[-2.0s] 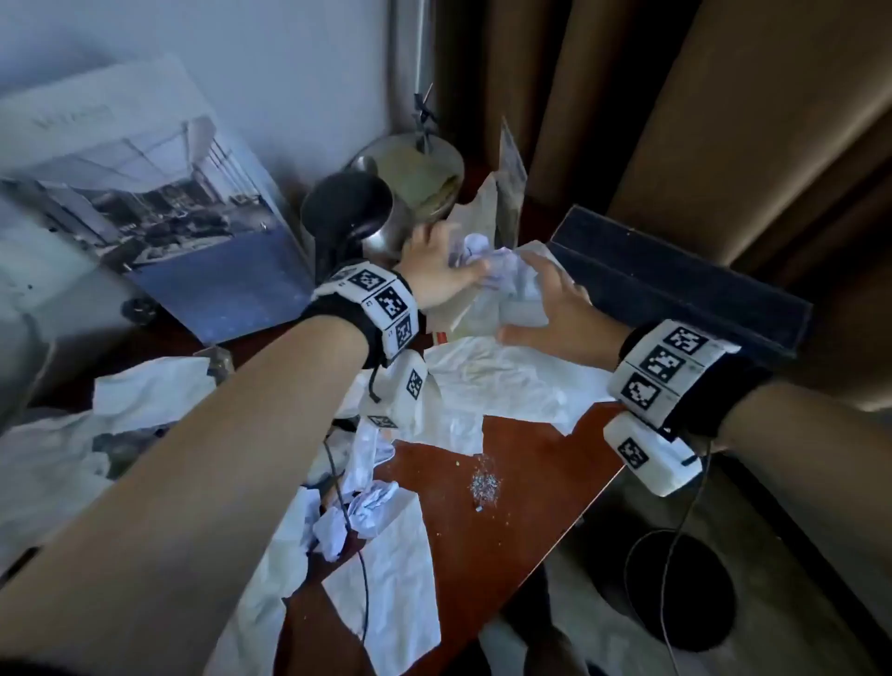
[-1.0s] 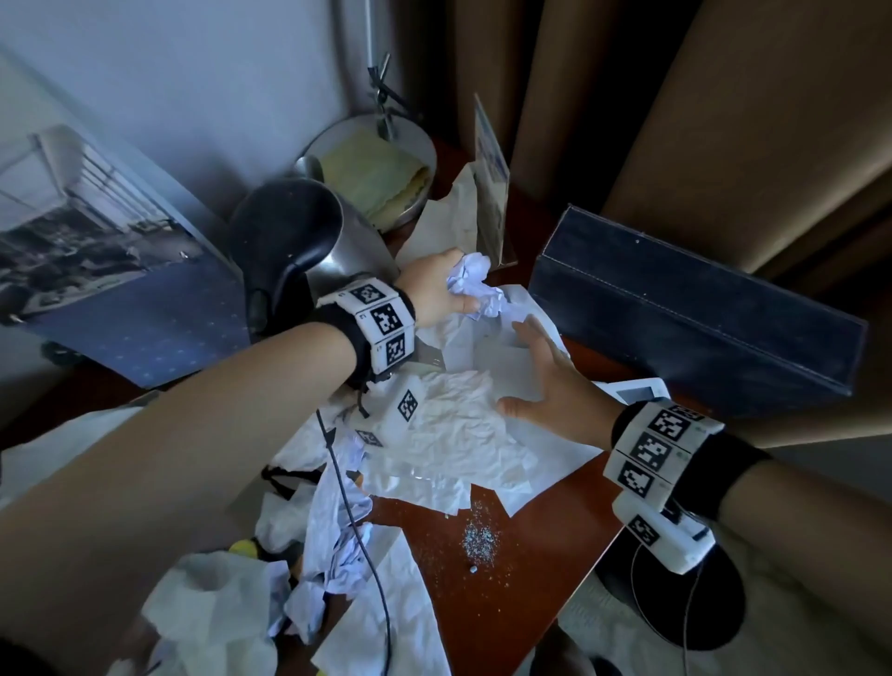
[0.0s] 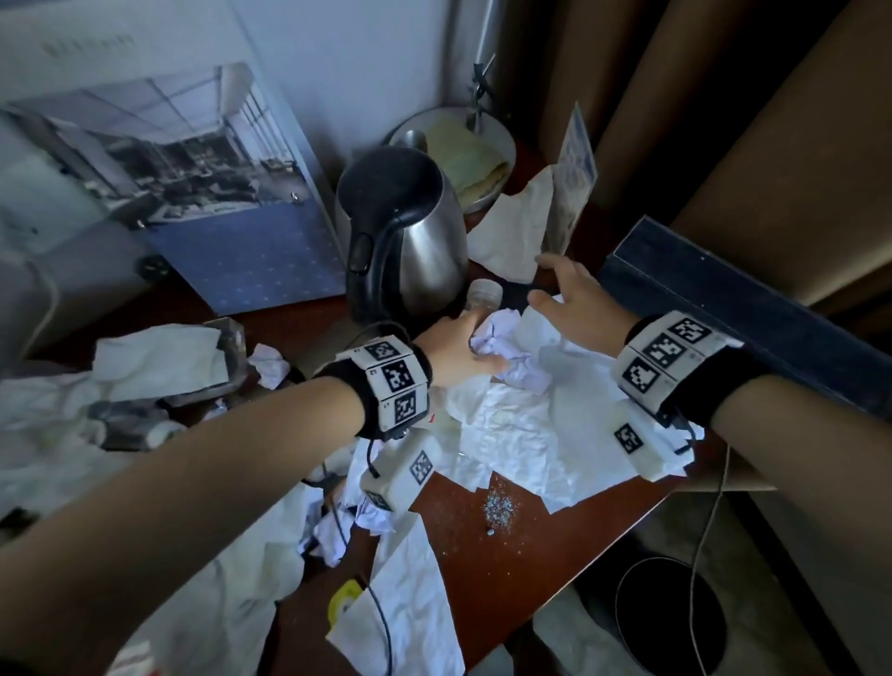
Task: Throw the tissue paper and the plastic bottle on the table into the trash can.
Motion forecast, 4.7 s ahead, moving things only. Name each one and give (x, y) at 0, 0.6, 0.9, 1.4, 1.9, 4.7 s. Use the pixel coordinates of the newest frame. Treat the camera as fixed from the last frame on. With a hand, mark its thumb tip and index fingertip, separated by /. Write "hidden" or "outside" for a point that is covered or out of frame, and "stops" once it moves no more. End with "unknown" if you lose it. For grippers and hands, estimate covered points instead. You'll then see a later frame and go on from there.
orange-label plastic bottle with crumpled paper: (481, 355) (396, 393) (394, 397) (379, 423) (344, 453) (439, 573)
bunch of white tissue sheets: (557, 415) (557, 415) (523, 400) (520, 407) (511, 405) (565, 513)
left hand: (517, 368)/(494, 323) (432, 390)/(426, 329) (422, 389)/(420, 327) (418, 420)/(412, 361) (373, 448)/(375, 392) (467, 527)/(473, 520)
right hand: (530, 295)/(536, 258) (507, 281)/(520, 261) (518, 269)/(517, 258) (524, 398)/(540, 358) (445, 459)/(457, 378) (637, 436)/(631, 398)

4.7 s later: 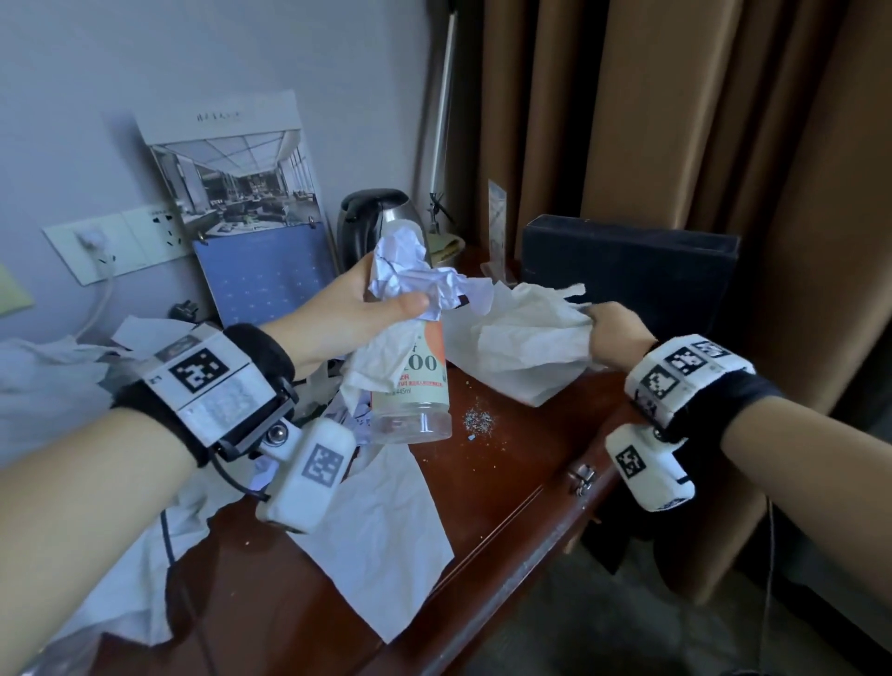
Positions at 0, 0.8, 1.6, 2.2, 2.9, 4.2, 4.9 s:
orange-label plastic bottle with crumpled paper: (408, 332) (390, 353) (380, 360) (429, 356) (336, 396) (792, 415) outside
bunch of white tissue sheets: (523, 339) (506, 360) (507, 338) (528, 379) (495, 404) outside outside
left hand: (430, 297)/(431, 261) (417, 315)/(415, 274) (415, 322)/(406, 286) (453, 302)/(447, 262) (371, 349)/(358, 308) (834, 352)/(805, 304) outside
right hand: (584, 335)/(574, 321) (486, 403)/(498, 328) (516, 351)/(517, 349) (484, 396)/(510, 403) (453, 435)/(486, 394) outside outside

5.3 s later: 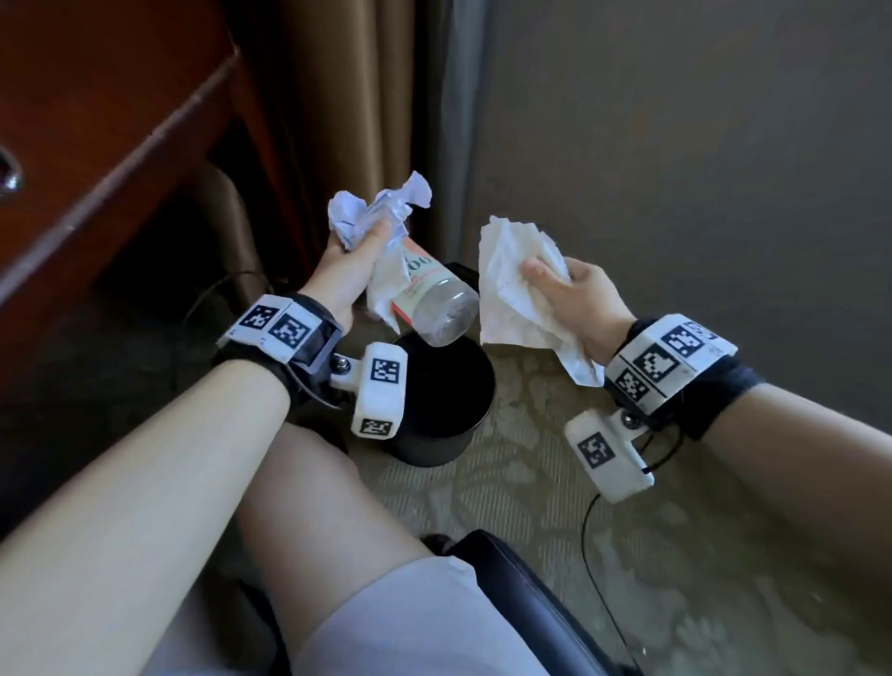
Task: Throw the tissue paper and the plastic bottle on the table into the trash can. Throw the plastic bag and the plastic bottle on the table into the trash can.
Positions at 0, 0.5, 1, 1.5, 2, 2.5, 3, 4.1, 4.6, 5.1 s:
orange-label plastic bottle with crumpled paper: (407, 272) (404, 350) (363, 326) (357, 321) (425, 381) (438, 405) (438, 405) (438, 405) (438, 405) hidden
bunch of white tissue sheets: (527, 290) (486, 353) (432, 365) (428, 378) (421, 395) (414, 412) (414, 412) (414, 412) (414, 412) hidden
left hand: (394, 208)/(383, 218) (385, 303)/(381, 323) (337, 284)/(326, 291) (327, 281)/(323, 293) (430, 333)/(415, 336) (424, 409)/(435, 376) (412, 327)/(421, 329) outside/(4, 122) unknown
right hand: (525, 259)/(526, 285) (486, 330)/(486, 346) (425, 344)/(438, 358) (422, 355)/(441, 366) (480, 379)/(478, 383) (489, 383)/(480, 391) (476, 354)/(460, 362) (182, 180)/(187, 209) outside unknown

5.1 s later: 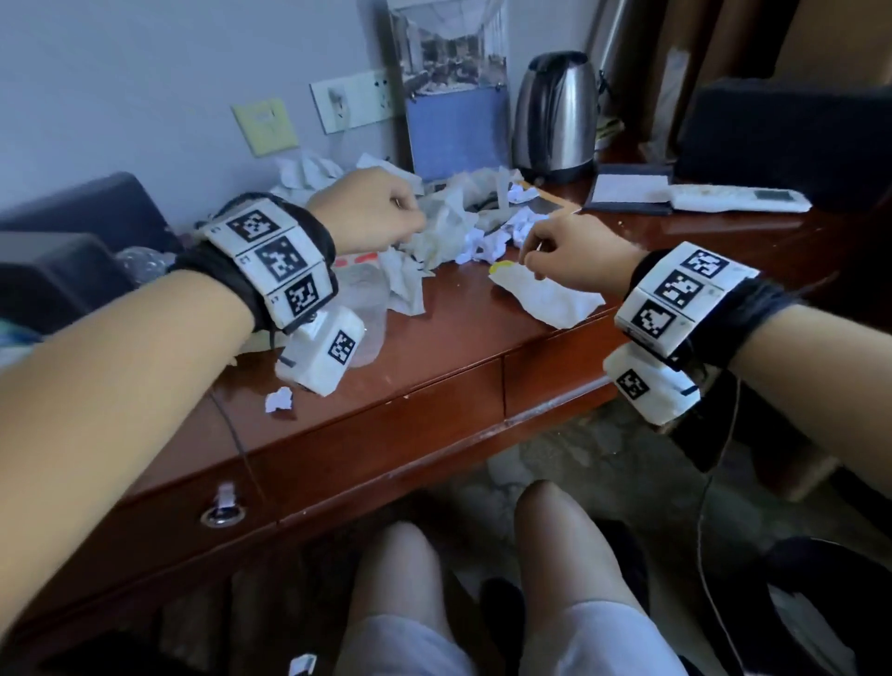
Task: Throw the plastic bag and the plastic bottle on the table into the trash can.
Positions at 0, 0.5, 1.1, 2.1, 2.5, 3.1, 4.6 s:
yellow-green plastic bag: (273, 306) (273, 306) (274, 306) (279, 299) (283, 296) (300, 303) (380, 89)
clear plastic bottle with red-white label: (358, 295) (358, 295) (359, 307) (371, 296) (402, 266) (395, 258) (510, 137)
left hand: (421, 218)/(415, 235) (275, 292)/(259, 254) (267, 340)/(272, 285) (258, 340)/(262, 302) (282, 294)/(276, 296) (281, 317)/(254, 322) (376, 111)/(355, 126)
right hand: (533, 252)/(528, 262) (360, 273)/(386, 241) (299, 303)/(342, 245) (330, 307)/(348, 232) (390, 273)/(365, 207) (370, 268)/(365, 220) (485, 118)/(511, 99)

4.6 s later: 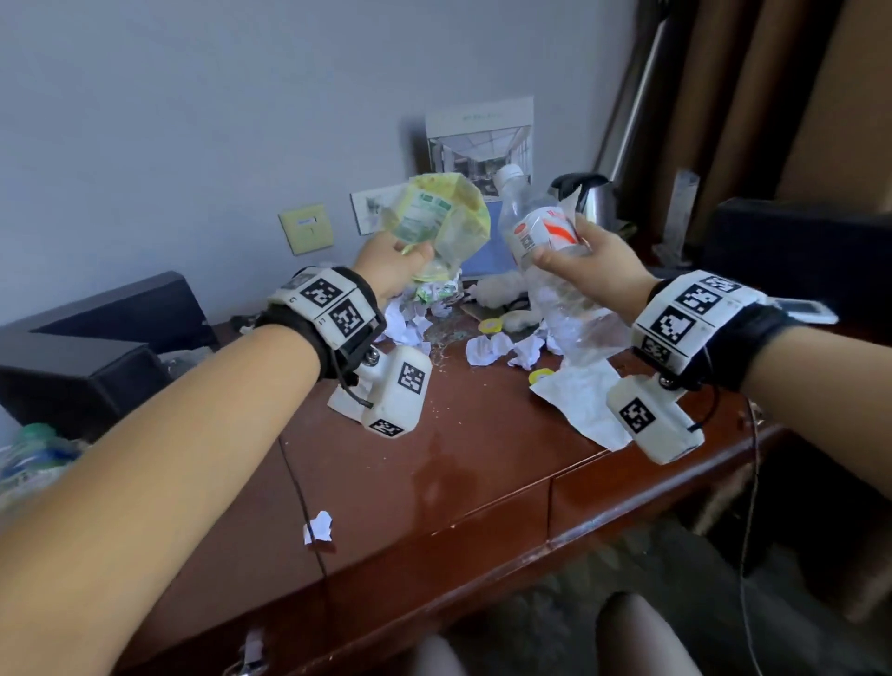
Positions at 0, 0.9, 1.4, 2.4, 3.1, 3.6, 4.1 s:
yellow-green plastic bag: (436, 220) (797, 193) outside outside outside outside outside
clear plastic bottle with red-white label: (557, 265) outside outside outside outside outside outside
left hand: (432, 240)/(408, 248) (752, 220)/(709, 232) outside outside outside outside outside
right hand: (534, 248)/(554, 228) (872, 239)/outside outside outside outside outside outside

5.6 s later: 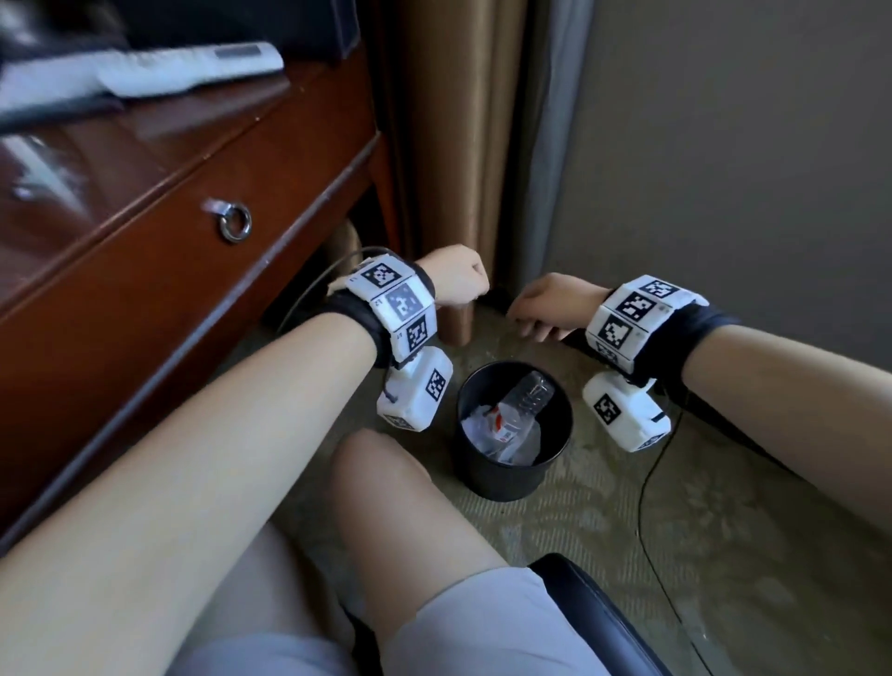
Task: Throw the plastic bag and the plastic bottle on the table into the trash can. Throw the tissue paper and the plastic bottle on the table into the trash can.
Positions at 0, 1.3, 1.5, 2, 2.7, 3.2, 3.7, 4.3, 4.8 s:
left hand: (475, 282)/(485, 293) outside outside outside outside outside outside outside outside
right hand: (510, 313)/(507, 324) (9, 186)/(15, 215) outside outside outside outside outside outside outside

